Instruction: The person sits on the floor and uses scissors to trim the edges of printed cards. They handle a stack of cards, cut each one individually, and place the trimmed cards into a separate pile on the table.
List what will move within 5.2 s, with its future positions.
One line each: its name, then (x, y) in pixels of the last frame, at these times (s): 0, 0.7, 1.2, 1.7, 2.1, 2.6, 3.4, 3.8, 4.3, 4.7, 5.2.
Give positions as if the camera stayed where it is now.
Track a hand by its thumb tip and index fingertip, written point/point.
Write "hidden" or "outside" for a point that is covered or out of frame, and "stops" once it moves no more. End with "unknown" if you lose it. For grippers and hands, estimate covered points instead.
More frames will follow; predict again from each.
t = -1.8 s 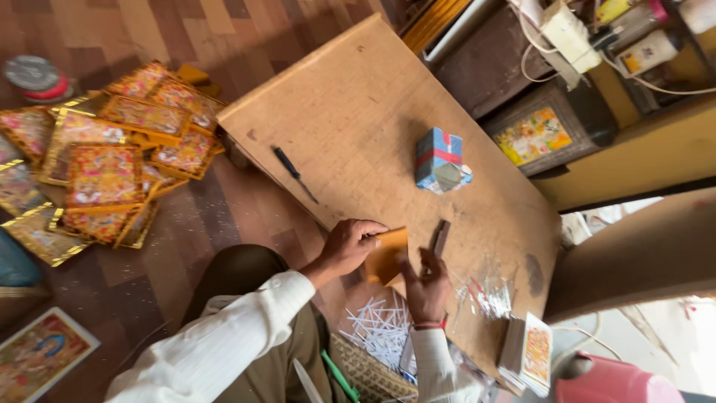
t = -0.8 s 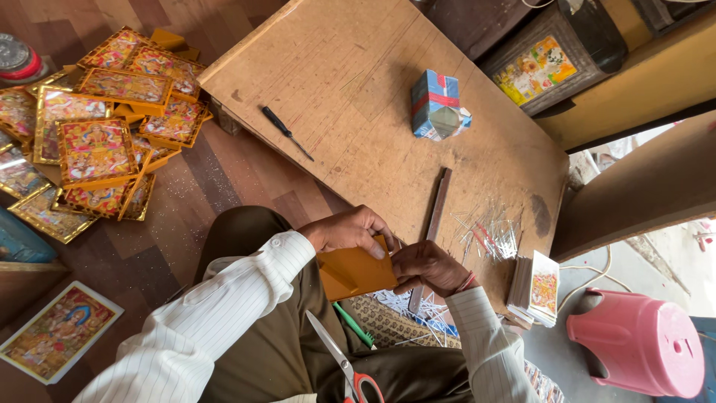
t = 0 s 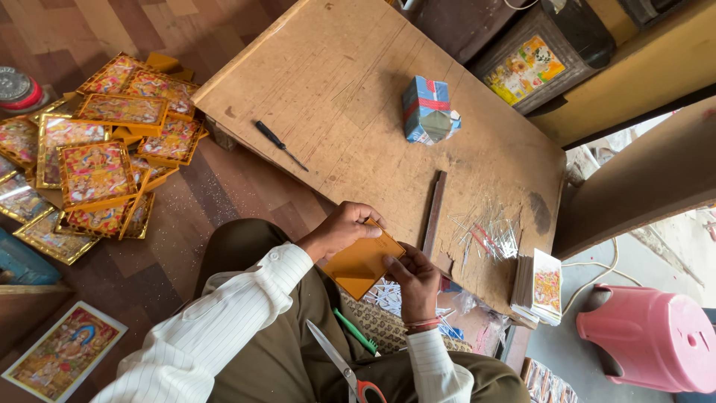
small gold-edged picture frame with orange back: (362, 261) (375, 250) (373, 237) (376, 236) (378, 238) (381, 225) (373, 228) (369, 212) (352, 222) (339, 230) (379, 234)
left hand: (380, 233)/(383, 228) (373, 220)/(373, 214) (372, 203)/(367, 205) (372, 204)/(380, 204) (373, 201)/(381, 209) (366, 195)/(375, 200) (357, 180)/(373, 186) (349, 187)/(356, 181) (367, 239)/(369, 239) (305, 186)/(306, 184) (365, 242)/(357, 229)
right hand: (392, 259)/(395, 247) (409, 250)/(393, 242) (384, 265)/(393, 251) (387, 271)/(424, 245) (368, 239)/(395, 243) (373, 216)/(411, 233) (407, 249)/(408, 246) (388, 234)/(393, 229) (358, 237)/(364, 226) (353, 262)/(374, 246) (381, 246)/(388, 238)

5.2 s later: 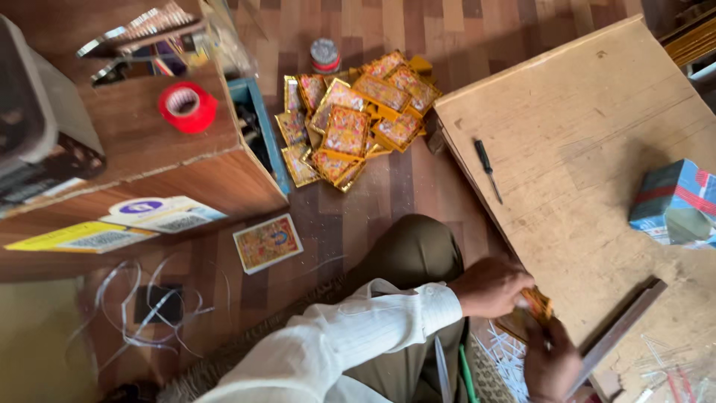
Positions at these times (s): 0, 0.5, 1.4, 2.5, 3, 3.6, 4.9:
left hand: (528, 310)/(524, 293) (377, 136)/(379, 133) (454, 207)/(453, 191) outside outside outside outside
right hand: (531, 321)/(543, 318) outside outside outside outside outside outside

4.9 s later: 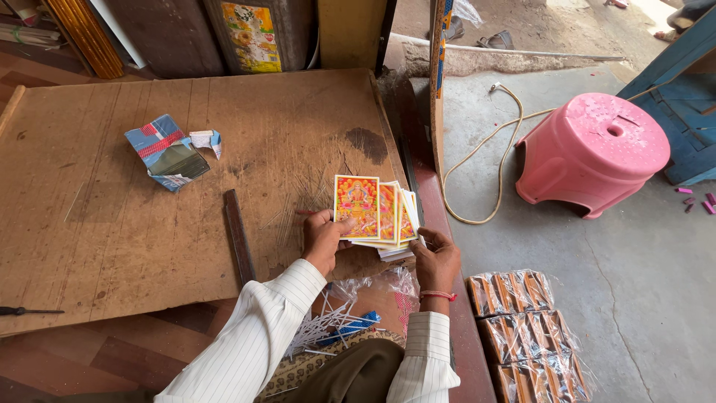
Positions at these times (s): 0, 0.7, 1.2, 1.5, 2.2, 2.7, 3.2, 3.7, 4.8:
left hand: (352, 221)/(350, 220) (372, 226)/(369, 220) (348, 229)/(346, 223) (366, 229)/(362, 221) (359, 231)/(356, 220) stops

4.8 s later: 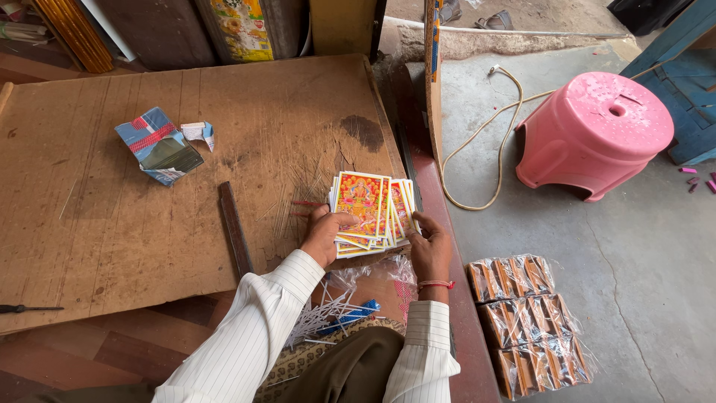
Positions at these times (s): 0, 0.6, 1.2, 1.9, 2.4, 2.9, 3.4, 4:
bunch of colourful printed deity cards: (362, 209) (334, 208) (340, 210) (339, 209) (338, 208) stops
left hand: (355, 220)/(353, 209) (324, 216)/(328, 206) (331, 218)/(332, 207) (327, 216)/(329, 206) (326, 216)/(328, 205) (325, 212)/(328, 204) (314, 207)/(318, 201) (318, 209)/(326, 207)

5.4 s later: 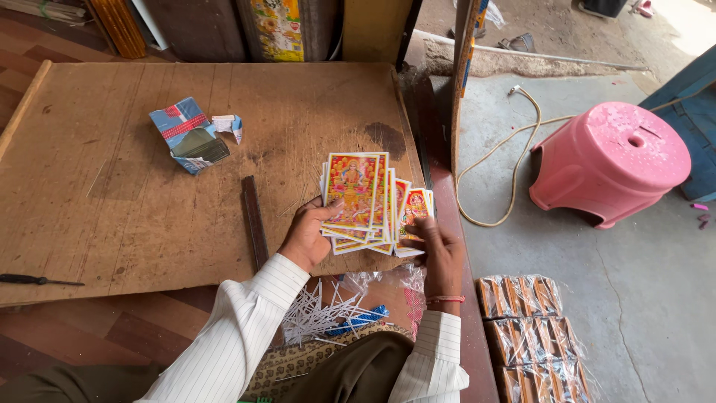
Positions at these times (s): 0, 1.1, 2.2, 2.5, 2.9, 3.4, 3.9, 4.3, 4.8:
bunch of colourful printed deity cards: (358, 199) (350, 199) (342, 199) (339, 196) (344, 196) (319, 192) (307, 193) (302, 189) (287, 187)
left hand: (338, 204)/(345, 195) (322, 203)/(335, 199) (315, 205)/(325, 200) (312, 203)/(323, 198) (315, 203)/(325, 198) (299, 203)/(307, 195) (286, 200)/(291, 188) (283, 198)/(288, 184) (265, 195)/(272, 182)
right hand: (429, 223)/(415, 223) (425, 230)/(430, 223) (421, 232)/(427, 222) (419, 232)/(425, 220) (414, 232)/(422, 213) (347, 235)/(347, 213) (340, 233)/(346, 220) (348, 228)/(351, 216) (356, 226)/(362, 211)

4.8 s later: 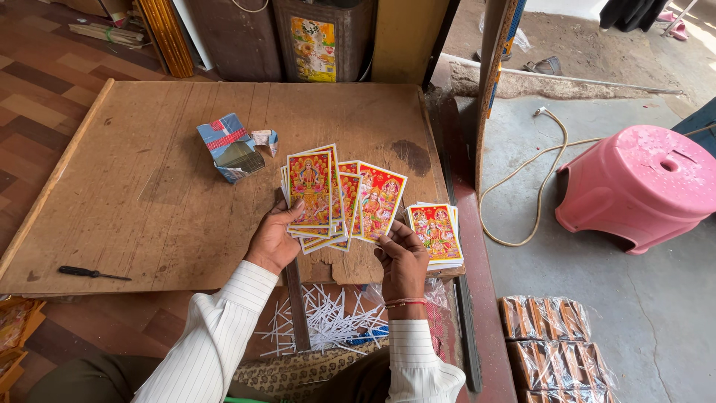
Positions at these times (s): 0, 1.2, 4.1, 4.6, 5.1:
bunch of colourful printed deity cards: (320, 197) (369, 214) hidden hidden hidden
left hand: (300, 204)/(306, 192) (352, 229)/(352, 211) outside unknown
right hand: (384, 236)/(389, 222) (366, 233)/(371, 219) (368, 265)/(372, 253) (336, 278)/(342, 272) (414, 257)/(431, 253)

